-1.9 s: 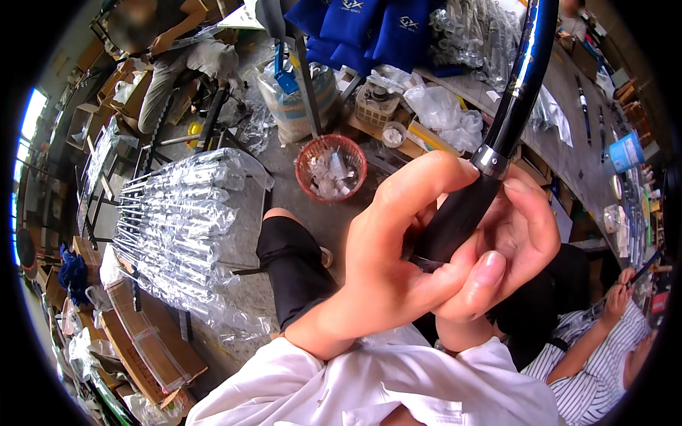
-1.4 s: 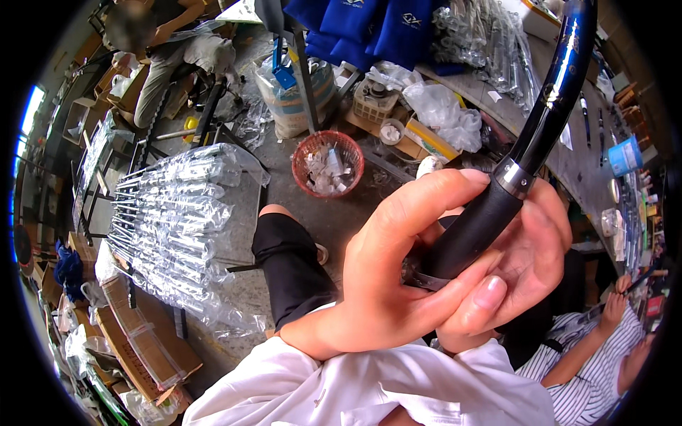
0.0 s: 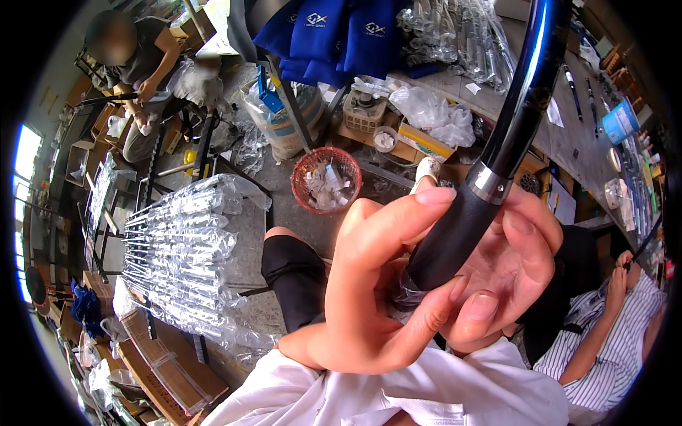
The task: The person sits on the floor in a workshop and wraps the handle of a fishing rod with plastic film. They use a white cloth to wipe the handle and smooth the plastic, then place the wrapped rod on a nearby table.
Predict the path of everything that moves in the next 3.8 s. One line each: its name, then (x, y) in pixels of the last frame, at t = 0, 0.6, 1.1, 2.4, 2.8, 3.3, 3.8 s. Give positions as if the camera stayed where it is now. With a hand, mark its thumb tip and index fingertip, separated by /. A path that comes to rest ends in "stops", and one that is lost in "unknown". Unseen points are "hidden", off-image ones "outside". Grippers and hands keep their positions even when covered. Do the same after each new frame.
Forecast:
blue and black fishing rod with clear plastic sleeve: (498, 165) (506, 188) (503, 184) (568, 226) (556, 238) (543, 234) (541, 196)
left hand: (460, 284)/(421, 191) (461, 286)/(448, 215) (471, 291)/(413, 198) (454, 303)/(466, 303) (444, 311)/(459, 308) (435, 306)/(452, 306) (440, 307)/(440, 263)
right hand: (477, 307)/(514, 212) (498, 288)/(519, 220) (516, 276)/(503, 188) (598, 252)/(566, 230) (595, 251)/(560, 268) (577, 264)/(552, 267) (584, 233)/(550, 215)

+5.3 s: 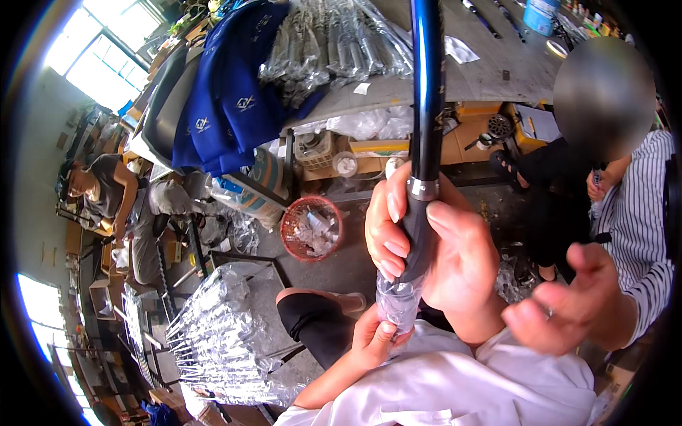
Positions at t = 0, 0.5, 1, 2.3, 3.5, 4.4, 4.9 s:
blue and black fishing rod with clear plastic sleeve: (425, 170) (469, 149) (507, 100) (535, 140) (514, 149) (469, 139) (471, 153)
left hand: (389, 327)/(413, 309) (400, 321)/(421, 319) (463, 292)/(455, 245) (451, 295)/(448, 267) (442, 301)/(435, 273) (445, 298)/(433, 273) (431, 303)/(422, 276)
right hand: (442, 208)/(398, 220) (421, 223)/(427, 228) (427, 239)/(439, 221) (455, 288)/(448, 244) (465, 293)/(437, 235) (481, 241)/(430, 216) (520, 229)/(449, 165)

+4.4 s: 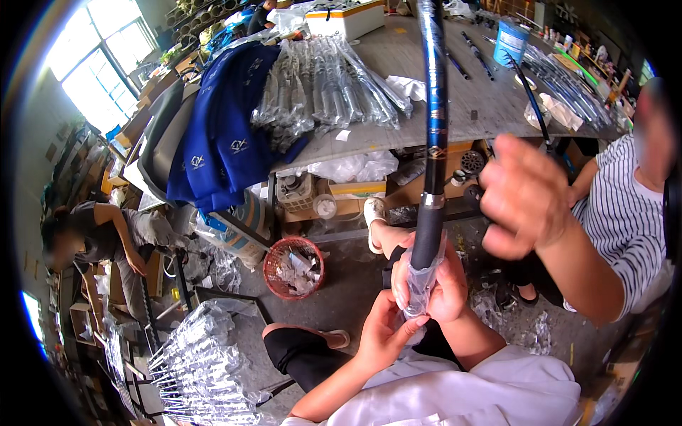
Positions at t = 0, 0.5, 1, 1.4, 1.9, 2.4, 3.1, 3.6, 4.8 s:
blue and black fishing rod with clear plastic sleeve: (435, 179) (436, 190) (404, 189) (231, 248) outside outside outside outside hidden
left hand: (425, 319)/(412, 298) (412, 324)/(402, 301) (392, 327)/(374, 305) (318, 342)/(315, 338) (224, 420)/(227, 420) (237, 419)/(242, 424) (189, 361)/(192, 368) (185, 330)/(184, 343) (220, 364)/(230, 367)
right hand: (449, 261)/(405, 245) (478, 246)/(418, 202) (389, 284)/(364, 275) (273, 318)/(258, 295) (302, 298)/(301, 299) (303, 302)/(301, 303) (324, 301)/(324, 301) (344, 288)/(343, 289) (401, 117)/(406, 115)

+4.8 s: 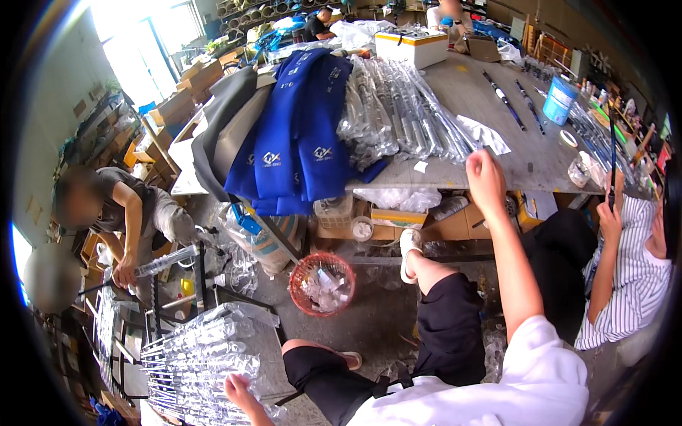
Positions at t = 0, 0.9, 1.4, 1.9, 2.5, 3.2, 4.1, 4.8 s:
blue and black fishing rod with clear plastic sleeve: (439, 122) (429, 118) (431, 118) (341, 147) (310, 164) (394, 184) (470, 281) (500, 286)
left hand: (230, 375)/(240, 379) (269, 366)/(276, 371) (292, 302)/(275, 276) (397, 197)/(365, 175) (365, 193)/(318, 161) (437, 325)/(351, 244) (478, 361)/(419, 318) (494, 355)/(452, 323)
right hand: (469, 161)/(474, 160) (439, 150)/(445, 148) (452, 214)/(452, 210) (392, 318)/(399, 304) (382, 347)/(380, 334) (393, 402)/(387, 395) (517, 357)/(489, 304) (505, 364)/(505, 297)

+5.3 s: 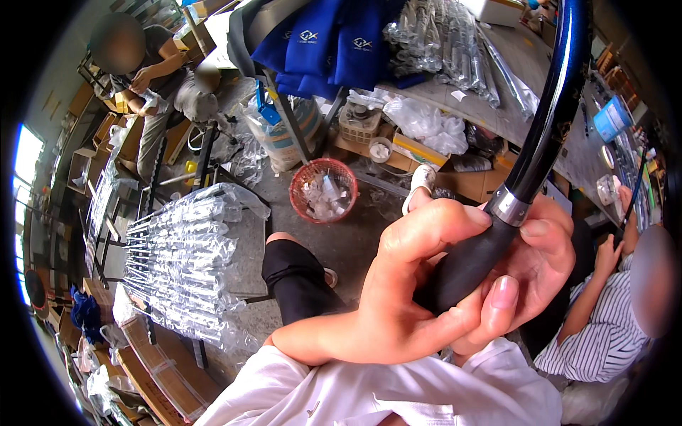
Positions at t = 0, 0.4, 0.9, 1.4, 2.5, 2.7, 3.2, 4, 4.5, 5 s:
blue and black fishing rod with clear plastic sleeve: (520, 187) (527, 195) (514, 157) (556, 181) (561, 188) (560, 189) (567, 200) (561, 198) (562, 206) (565, 228)
left hand: (484, 295)/(457, 220) (488, 299)/(458, 215) (474, 266)/(467, 188) (459, 268)/(447, 238) (466, 280)/(475, 270) (465, 281)/(476, 272) (478, 288)/(483, 273) (483, 285)/(486, 268) (483, 286)/(488, 275) (479, 295)/(490, 289)
right hand: (496, 290)/(533, 221) (510, 299)/(541, 220) (526, 251)/(500, 178) (538, 226)/(511, 188) (559, 234)/(519, 211) (569, 231)/(517, 209) (566, 248)/(533, 225) (561, 239)/(530, 214) (559, 250)/(530, 228) (562, 282)/(538, 239)

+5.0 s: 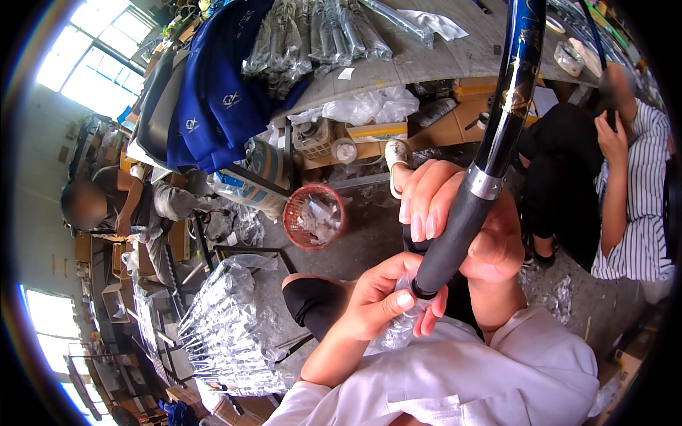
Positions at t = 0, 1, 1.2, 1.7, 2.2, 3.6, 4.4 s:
blue and black fishing rod with clear plastic sleeve: (491, 165) (489, 173) (482, 160) (498, 169) (508, 168) (249, 114) (281, 167)
left hand: (405, 299)/(437, 276) (413, 306)/(429, 278) (421, 297)/(425, 267) (438, 296)/(431, 263) (436, 291)/(444, 265) (281, 174)/(266, 118) (338, 248)/(265, 205)
right hand: (492, 264)/(429, 217) (489, 246)/(431, 241) (489, 225)/(424, 221) (516, 201)/(466, 197) (518, 209)/(469, 210) (273, 178)/(263, 122) (330, 259)/(311, 195)

